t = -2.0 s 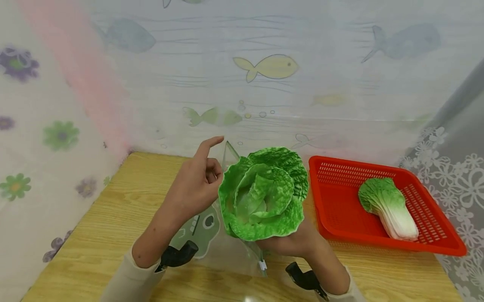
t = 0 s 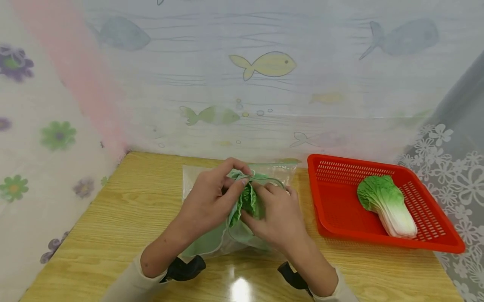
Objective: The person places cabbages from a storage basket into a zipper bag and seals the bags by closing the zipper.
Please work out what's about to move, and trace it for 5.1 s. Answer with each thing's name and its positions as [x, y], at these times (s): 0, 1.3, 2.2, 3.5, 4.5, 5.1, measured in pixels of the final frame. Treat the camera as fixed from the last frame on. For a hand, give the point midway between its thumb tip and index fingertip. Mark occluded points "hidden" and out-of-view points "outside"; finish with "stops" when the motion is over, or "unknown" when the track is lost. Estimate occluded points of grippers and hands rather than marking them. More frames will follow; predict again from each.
green and white napa cabbage: [247, 210] [244, 209] [229, 199] [228, 198] [220, 215] [211, 216]
green and white napa cabbage: [386, 206] [386, 206] [386, 203] [313, 156] [239, 175] [234, 175]
clear zipper bag with green dinosaur print: [221, 220] [229, 214] [223, 207] [222, 206] [208, 214] [200, 212]
left hand: [246, 178] [234, 167] [216, 154] [215, 154] [210, 154] [205, 150]
right hand: [245, 197] [273, 196] [388, 215] [309, 172] [249, 192] [243, 193]

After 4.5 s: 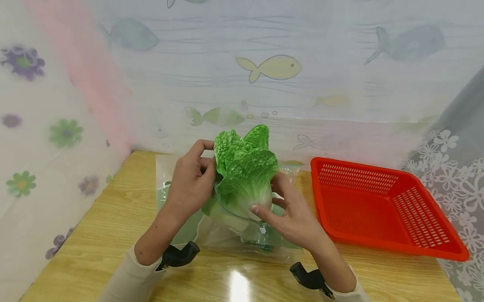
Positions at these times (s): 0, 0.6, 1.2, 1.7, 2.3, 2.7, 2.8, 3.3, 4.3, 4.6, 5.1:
green and white napa cabbage: [246, 174] [241, 175] [234, 179] [234, 190] [228, 189] [237, 199] [239, 202] [240, 204] [211, 166] [207, 166] [222, 171]
clear zipper bag with green dinosaur print: [212, 213] [205, 211] [201, 207] [207, 217] [216, 223] [211, 224] [211, 226] [210, 208] [213, 213] [211, 218] [216, 233]
left hand: [216, 153] [211, 149] [214, 152] [217, 156] [199, 169] [216, 170] [223, 171] [239, 180] [184, 140] [182, 143] [197, 149]
right hand: [253, 192] [248, 193] [249, 196] [247, 204] [249, 199] [244, 204] [242, 202] [239, 199] [254, 192] [259, 190] [267, 200]

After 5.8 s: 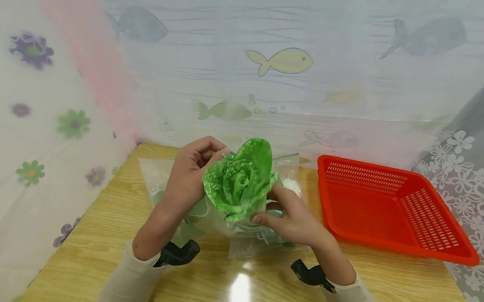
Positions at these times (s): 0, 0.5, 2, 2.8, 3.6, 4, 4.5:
green and white napa cabbage: [227, 211] [228, 205] [224, 231] [232, 239] [229, 241] [227, 236] [229, 230]
green and white napa cabbage: [241, 184] [281, 159] [238, 189] [244, 205] [245, 200] [248, 198] [251, 197]
clear zipper bag with green dinosaur print: [206, 210] [233, 200] [227, 228] [232, 230] [231, 235] [231, 230] [233, 226]
left hand: [227, 155] [228, 156] [213, 164] [242, 172] [228, 171] [228, 177] [234, 181]
right hand: [248, 199] [270, 178] [252, 204] [253, 197] [247, 196] stops

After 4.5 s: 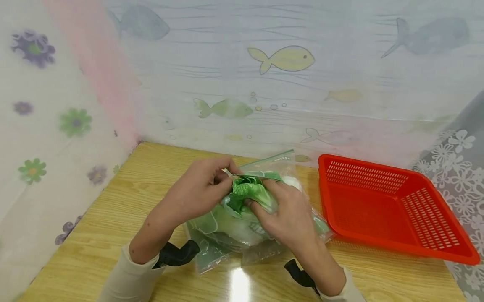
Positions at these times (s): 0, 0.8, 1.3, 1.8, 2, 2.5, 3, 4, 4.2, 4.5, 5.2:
green and white napa cabbage: [231, 228] [225, 221] [233, 219] [245, 230] [251, 236] [256, 236] [254, 244] [257, 239] [260, 238] [277, 244] [269, 233]
green and white napa cabbage: [253, 195] [251, 200] [236, 184] [237, 199] [237, 207] [237, 209] [236, 210] [236, 213] [239, 213] [254, 217] [249, 202]
clear zipper bag with green dinosaur print: [234, 225] [228, 214] [229, 201] [235, 204] [238, 205] [244, 208] [236, 218] [240, 211] [243, 211] [254, 216] [253, 208]
left hand: [236, 179] [232, 165] [191, 150] unknown
right hand: [249, 192] [240, 199] [287, 193] unknown

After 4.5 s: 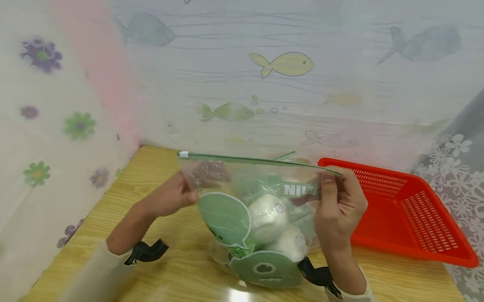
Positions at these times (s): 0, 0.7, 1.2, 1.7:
green and white napa cabbage: [280, 247] [271, 236] [217, 205] [192, 210]
green and white napa cabbage: [257, 221] [250, 205] [202, 173] [183, 181]
clear zipper bag with green dinosaur print: [257, 220] [255, 211] [203, 189] [183, 193]
left hand: [211, 177] [231, 192] [186, 173] [164, 171]
right hand: [320, 173] [299, 164] [233, 189] [209, 191]

